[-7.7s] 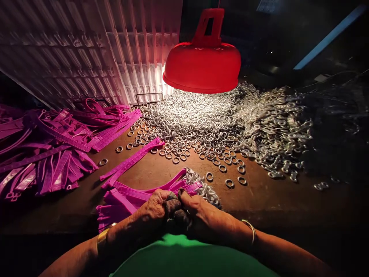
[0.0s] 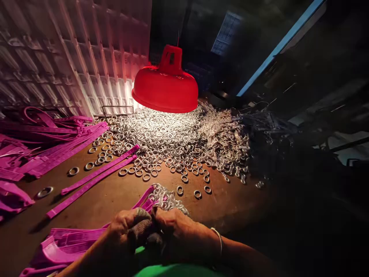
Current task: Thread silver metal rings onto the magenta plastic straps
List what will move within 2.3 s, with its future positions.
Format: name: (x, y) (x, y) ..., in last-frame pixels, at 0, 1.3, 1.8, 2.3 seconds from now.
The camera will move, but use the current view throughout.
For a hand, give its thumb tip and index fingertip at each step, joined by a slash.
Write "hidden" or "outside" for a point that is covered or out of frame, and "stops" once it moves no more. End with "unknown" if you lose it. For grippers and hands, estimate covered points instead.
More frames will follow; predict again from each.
magenta plastic strap: (144, 203) (142, 217) (154, 246) (149, 246)
left hand: (155, 222)/(151, 234) (153, 203)/(136, 221) unknown
right hand: (150, 245)/(153, 232) (158, 188)/(142, 200) (155, 261)/(153, 251) unknown

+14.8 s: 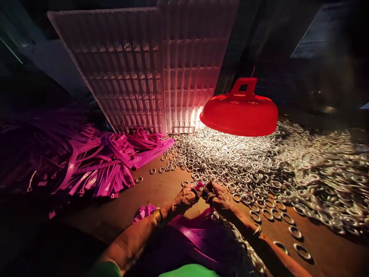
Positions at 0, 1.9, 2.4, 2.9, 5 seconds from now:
magenta plastic strap: (199, 189) (191, 214) (218, 243) (212, 240) hidden
left hand: (206, 188)/(200, 194) (214, 193)/(204, 197) (235, 250)/(213, 264) (231, 262)/(213, 266) unknown
right hand: (205, 193)/(208, 194) (209, 192)/(210, 194) (217, 262)/(218, 255) (214, 276)/(217, 261) (191, 210)/(174, 195)

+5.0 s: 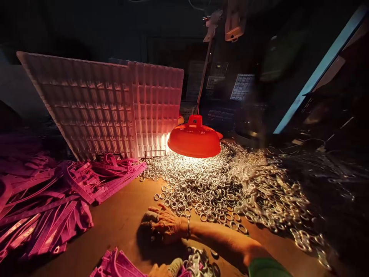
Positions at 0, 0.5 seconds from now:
right hand: (161, 243)/(142, 228) (182, 183)/(174, 174)

